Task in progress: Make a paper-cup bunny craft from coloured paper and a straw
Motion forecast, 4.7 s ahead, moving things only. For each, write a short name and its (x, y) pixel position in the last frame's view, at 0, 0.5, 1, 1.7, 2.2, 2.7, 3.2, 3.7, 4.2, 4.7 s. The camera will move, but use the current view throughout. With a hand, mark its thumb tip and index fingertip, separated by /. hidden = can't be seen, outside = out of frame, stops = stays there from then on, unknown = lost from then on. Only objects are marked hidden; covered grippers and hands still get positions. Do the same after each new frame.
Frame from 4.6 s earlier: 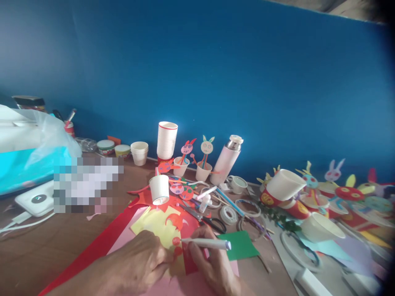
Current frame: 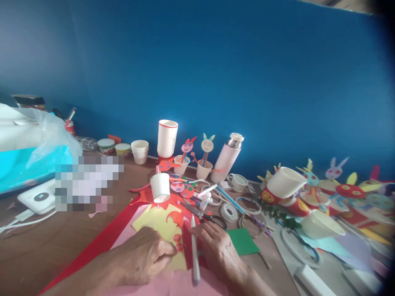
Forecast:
white marker pen: (194, 253) (203, 230) (188, 240) (182, 250) (179, 253) (181, 251) (178, 262) (181, 237) (201, 227) (194, 227)
lilac marker cap: hidden hidden (167, 231) (171, 245) (170, 248) (166, 241) (165, 252) (170, 230) (191, 218) (189, 221)
left hand: (167, 255)/(158, 266) (175, 227)/(178, 234) (174, 221)/(173, 223) (183, 232)/(179, 234) (184, 228)/(183, 234) (171, 208)/(176, 231) (176, 214)/(180, 248) (165, 205)/(172, 224) (161, 197)/(160, 209) (157, 192)/(153, 203)
right hand: (204, 238)/(189, 233) (203, 232)/(199, 220) (195, 244)/(187, 243) (189, 256)/(182, 259) (184, 255)/(181, 269) (185, 260)/(180, 268) (180, 270)/(175, 275) (189, 244)/(188, 250) (204, 229)/(202, 228) (191, 240)/(188, 247)

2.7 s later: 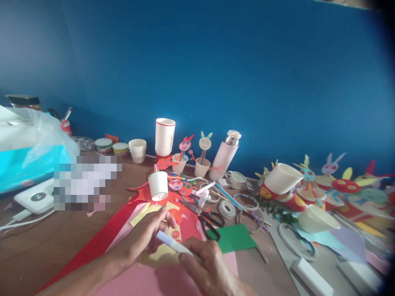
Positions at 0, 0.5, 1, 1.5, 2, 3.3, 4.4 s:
white marker pen: (179, 247) (176, 257) (179, 234) (199, 224) (200, 237) stops
lilac marker cap: (164, 238) (162, 249) (168, 227) (189, 215) (186, 217) stops
left hand: (168, 206)/(174, 228) (173, 212)/(178, 244) (162, 203)/(170, 221) (158, 195)/(158, 207) (155, 191)/(151, 201) (145, 186)/(144, 192) (146, 187)/(146, 195)
right hand: (183, 256)/(178, 264) (177, 266)/(173, 271) (187, 241)/(186, 247) (202, 225)/(200, 225) (189, 237)/(186, 244) (184, 246)/(180, 250) (167, 194)/(169, 198)

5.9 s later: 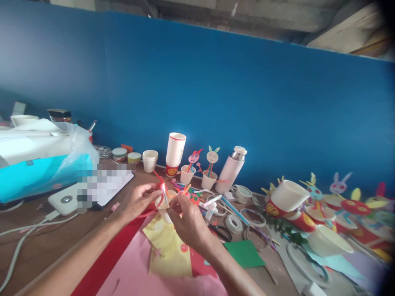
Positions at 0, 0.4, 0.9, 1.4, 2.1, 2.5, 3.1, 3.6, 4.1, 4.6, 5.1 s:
paper cup with straw and orange bunny: (165, 208) (170, 210) (160, 218) (156, 224) stops
small red paper circle: hidden hidden hidden (190, 204) (189, 213) (189, 212) (189, 204) stops
left hand: (164, 191)/(163, 189) (169, 189)/(172, 193) (160, 190)/(162, 197) (160, 193)/(160, 200) stops
right hand: (173, 209)/(171, 211) (182, 205)/(183, 208) (200, 190)/(202, 195) (194, 205)/(198, 208) (192, 215)/(194, 215) (193, 214)/(194, 215) (195, 207)/(191, 199) (194, 204)/(190, 200) (193, 207)/(189, 200) stops

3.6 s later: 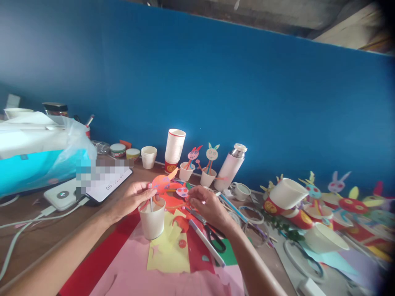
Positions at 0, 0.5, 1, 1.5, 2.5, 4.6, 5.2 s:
right hand: (193, 201)/(189, 196) (191, 203)/(187, 196) (191, 202)/(188, 192) (190, 202)/(186, 195) (195, 197)/(190, 188) (201, 195)/(191, 190) (200, 188)/(195, 187)

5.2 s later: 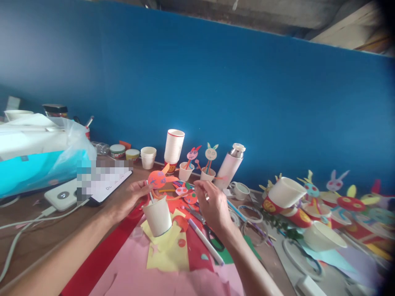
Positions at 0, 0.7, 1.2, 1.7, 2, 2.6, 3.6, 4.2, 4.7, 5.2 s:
paper cup with straw and orange bunny: (158, 217) (156, 212) (156, 213) (156, 212) (156, 212) (153, 211) (168, 199) (167, 201) (170, 201) (172, 203)
small red paper circle: (181, 243) (181, 243) (181, 243) (181, 244) (178, 242) hidden hidden hidden hidden (159, 175)
left hand: (156, 185)/(157, 191) (161, 188)/(160, 196) (161, 189)/(159, 196) (162, 188)/(160, 196) (162, 188)/(161, 194) (162, 188)/(160, 194) (132, 175)/(135, 172) (153, 189)/(153, 187) (154, 192)/(152, 190) (156, 193)/(156, 190)
right hand: (199, 188)/(193, 186) (189, 238)/(185, 244) (186, 241)/(184, 242) (189, 242)/(185, 244) (183, 247)/(178, 245) (161, 222)/(155, 225) (176, 200)/(171, 202) (178, 198)/(173, 200) (190, 184)/(186, 185) (164, 175)/(162, 177)

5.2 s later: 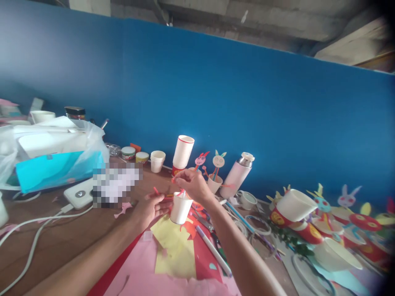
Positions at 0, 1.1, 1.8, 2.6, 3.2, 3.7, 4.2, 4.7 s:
small red paper circle: (173, 180) (157, 190) (159, 190) (160, 189) (159, 191) stops
left hand: (166, 197)/(166, 194) (165, 197)/(163, 193) (165, 198)/(162, 196) (160, 191)/(159, 191) stops
right hand: (176, 180)/(174, 182) (161, 189)/(157, 189) (162, 190)/(159, 192) (162, 188)/(160, 193) (173, 187)/(171, 183) (186, 205)/(189, 190) (187, 208)/(186, 195) (188, 209)/(185, 196)

